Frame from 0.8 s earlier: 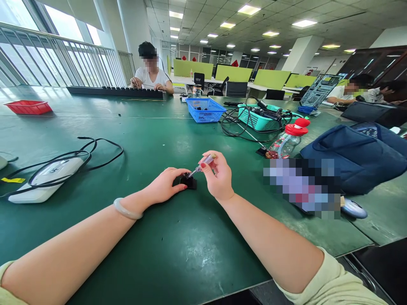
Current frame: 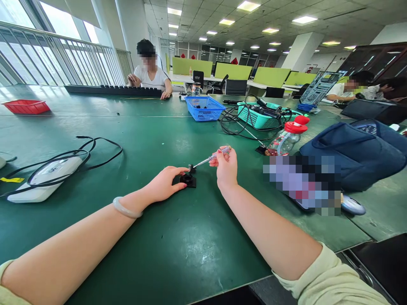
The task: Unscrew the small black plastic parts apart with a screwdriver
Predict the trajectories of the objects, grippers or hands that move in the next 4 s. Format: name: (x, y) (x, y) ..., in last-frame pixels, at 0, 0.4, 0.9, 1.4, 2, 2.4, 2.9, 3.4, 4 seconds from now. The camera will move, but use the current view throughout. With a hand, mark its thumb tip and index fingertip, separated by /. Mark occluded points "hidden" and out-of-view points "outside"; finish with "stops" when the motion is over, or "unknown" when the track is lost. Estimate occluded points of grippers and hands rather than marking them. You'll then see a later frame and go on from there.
clear-handled screwdriver: (212, 158) (207, 162) (195, 166) (205, 161) (199, 167) (196, 171) (214, 156) (208, 159) (211, 161)
black plastic bracket: (183, 178) (182, 179) (181, 180) (181, 180) (181, 180) (180, 181) (181, 170) (178, 174) hidden
left hand: (187, 184)/(190, 170) (188, 186)/(191, 173) (188, 187)/(190, 176) (188, 186)/(191, 175) (188, 187)/(192, 176) (188, 186)/(191, 178) (183, 174)/(188, 164) (183, 173)/(182, 169) (191, 185)/(195, 183)
right hand: (218, 148)/(221, 149) (211, 154)/(213, 150) (191, 168)/(192, 158) (205, 156)/(209, 149) (199, 165)/(199, 155) (194, 171)/(193, 162) (218, 153)/(224, 147) (210, 155)/(212, 149) (214, 154)/(217, 148)

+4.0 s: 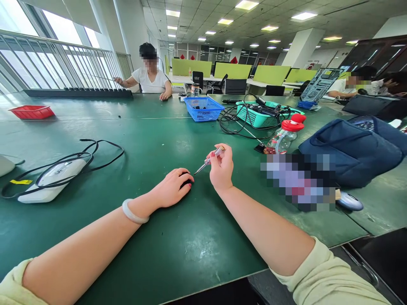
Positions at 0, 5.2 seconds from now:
right hand: (212, 153)/(215, 148) (205, 157)/(207, 150)

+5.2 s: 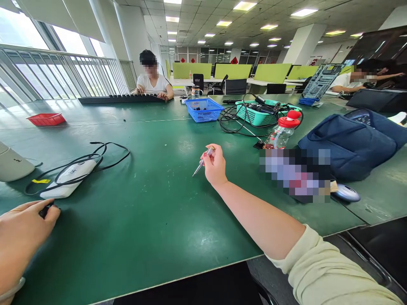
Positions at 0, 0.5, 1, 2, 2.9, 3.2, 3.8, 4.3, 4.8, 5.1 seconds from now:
black plastic bracket assembly: hidden hidden (93, 197) (184, 178) stops

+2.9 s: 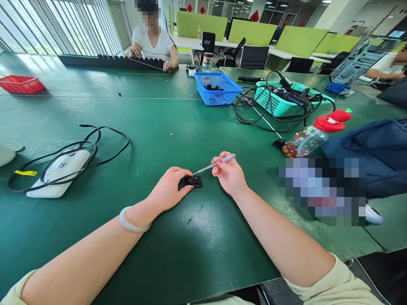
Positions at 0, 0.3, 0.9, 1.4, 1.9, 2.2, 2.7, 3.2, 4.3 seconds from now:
clear-handled screwdriver: (214, 164) (215, 164) (215, 163) (218, 166) (217, 166) (218, 167) (214, 181) (196, 211) (219, 169)
right hand: (218, 161)/(222, 157) (219, 161)/(223, 156) (220, 159)/(225, 154) (220, 158)/(224, 156) (218, 161)/(222, 157) (217, 165)/(222, 161) (206, 184)/(209, 180) (194, 208)/(193, 216) (214, 171)/(230, 159)

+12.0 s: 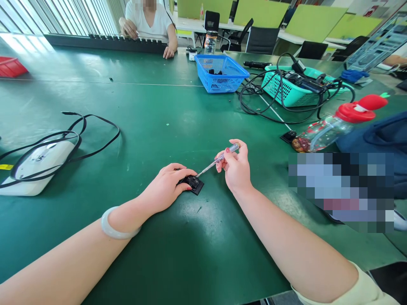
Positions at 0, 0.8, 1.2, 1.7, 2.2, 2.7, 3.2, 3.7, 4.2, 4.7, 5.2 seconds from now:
left hand: (191, 182)/(198, 176) (191, 182)/(197, 170) (190, 183)/(196, 168) (190, 182)/(197, 167) (190, 182)/(198, 168) (190, 182)/(197, 169) (190, 182)/(197, 175) stops

